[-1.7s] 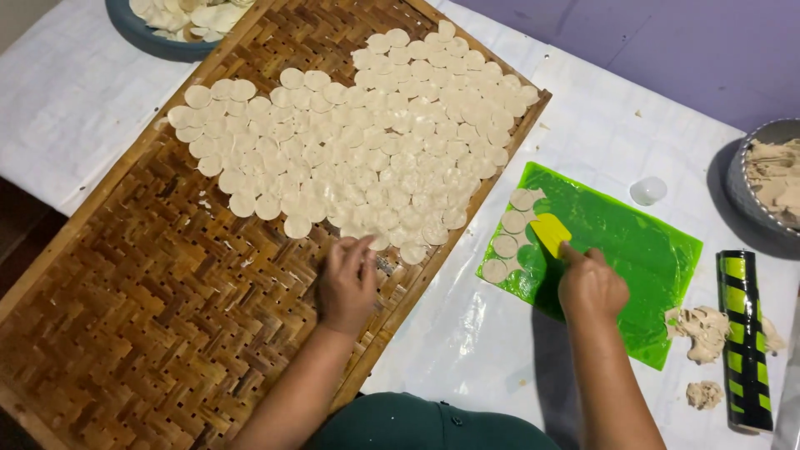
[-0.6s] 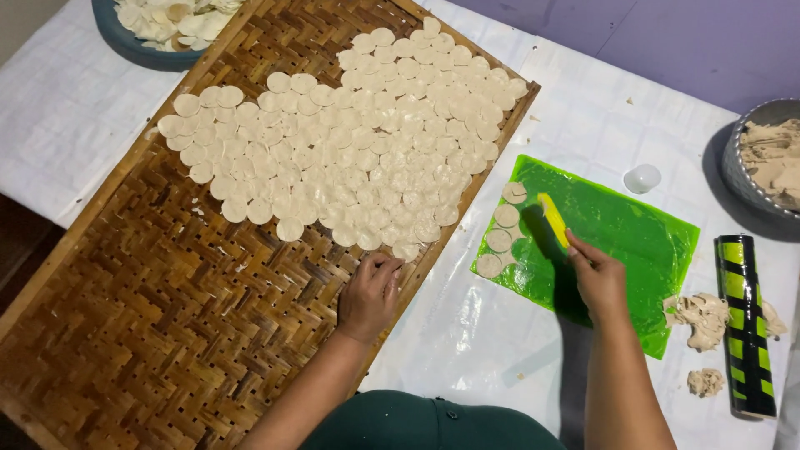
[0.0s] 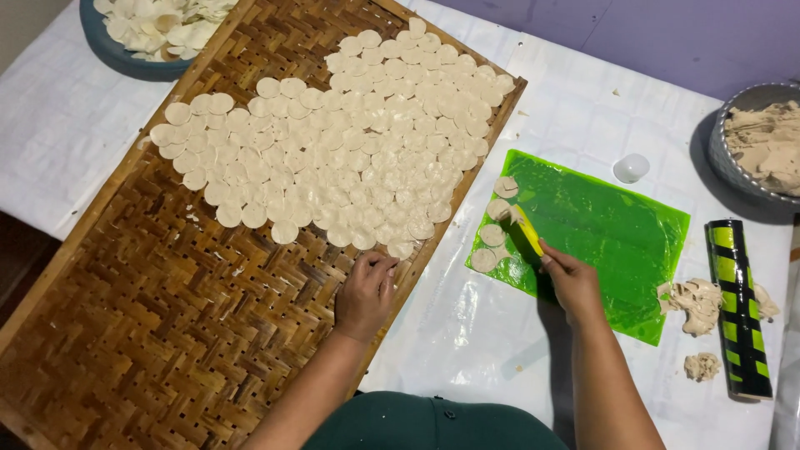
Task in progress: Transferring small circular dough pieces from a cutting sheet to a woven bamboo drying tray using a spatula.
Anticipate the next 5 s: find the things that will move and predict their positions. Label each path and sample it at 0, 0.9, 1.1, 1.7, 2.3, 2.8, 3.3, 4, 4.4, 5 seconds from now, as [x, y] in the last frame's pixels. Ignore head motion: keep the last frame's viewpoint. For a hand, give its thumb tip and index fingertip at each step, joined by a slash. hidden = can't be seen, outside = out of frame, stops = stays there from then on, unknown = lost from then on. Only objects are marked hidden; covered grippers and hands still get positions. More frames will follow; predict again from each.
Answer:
yellow plastic spatula: [529, 233] [586, 198] [586, 198] [586, 198] [591, 228] [559, 281] [564, 277] [715, 348] [626, 276] [549, 205]
ragged dough scrap: [514, 215] [564, 200] [564, 200] [559, 192] [560, 204] [511, 257] [523, 244] [674, 290] hidden hidden
right hand: [545, 256]/[544, 242] [513, 196]/[517, 181] [513, 191]/[517, 185] [581, 201]/[583, 194] [582, 270]/[595, 261] [564, 308]/[564, 290] [555, 306]/[558, 289] [664, 371]/[662, 362] [595, 296]/[597, 277] [563, 226]/[543, 211]

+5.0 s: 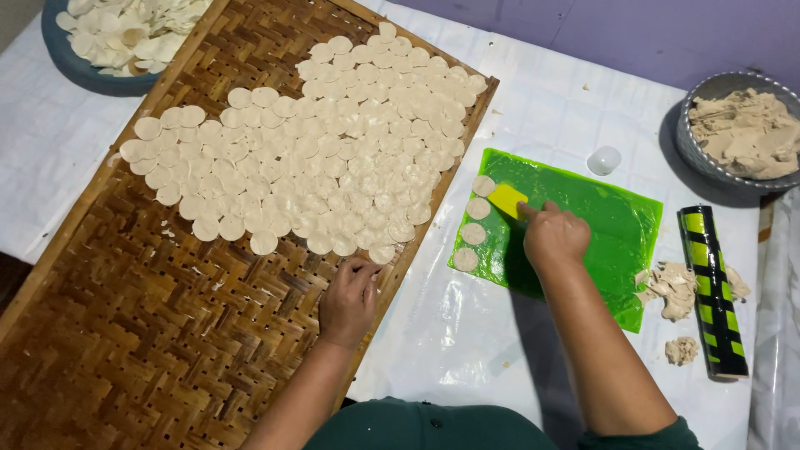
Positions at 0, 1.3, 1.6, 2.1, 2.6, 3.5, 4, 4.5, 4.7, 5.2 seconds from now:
yellow plastic spatula: [510, 202] [312, 279] [331, 284] [461, 247] [477, 236] [322, 299] [323, 298] [376, 277] [463, 261] [469, 266]
round dough piece: [484, 185] [330, 256] [298, 245] [274, 231] [290, 241] hidden hidden hidden hidden hidden
round dough piece: [478, 209] [478, 209] [478, 209] [478, 209] [478, 209] [372, 261] [255, 246] [223, 249] stops
left hand: [370, 281]/[376, 267] [323, 261]/[324, 257] [287, 247]/[284, 242] [273, 243]/[267, 231] [297, 250]/[292, 236] [367, 259]/[368, 257] [256, 256]/[249, 247] [245, 257]/[223, 241] [238, 257]/[208, 239] [286, 256]/[270, 232]
right hand: [541, 221]/[521, 207] [444, 274]/[419, 260] [461, 276]/[438, 261] [537, 267]/[527, 244] [531, 249]/[513, 237] [445, 292]/[413, 275] [455, 288]/[430, 272] [493, 279]/[475, 258] [541, 278]/[529, 255] [533, 280]/[512, 264]

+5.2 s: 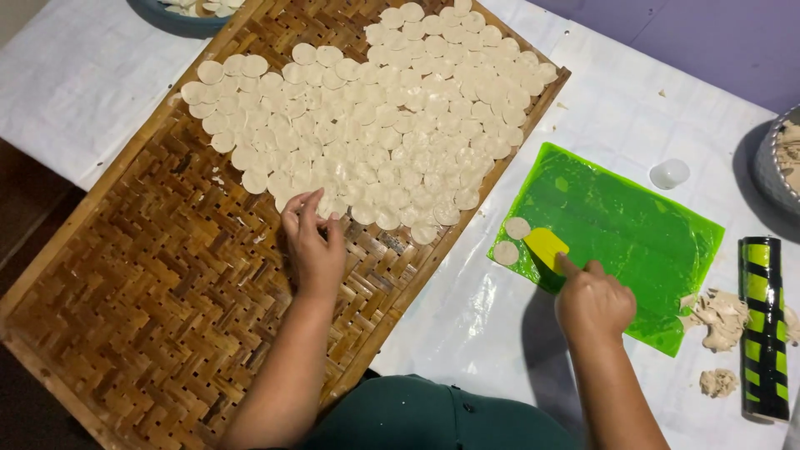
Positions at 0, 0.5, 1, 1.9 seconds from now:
yellow plastic spatula: [550, 251] [498, 241] [454, 257] [538, 254]
round dough piece: [518, 228] [473, 221] [404, 235] [259, 192]
left hand: [334, 217]/[321, 191] [401, 224]/[421, 230] [397, 236]/[395, 231] [269, 203]/[253, 186]
right hand: [580, 279]/[558, 260] [536, 281]/[515, 252] [495, 286]/[470, 267] [568, 291]/[557, 264]

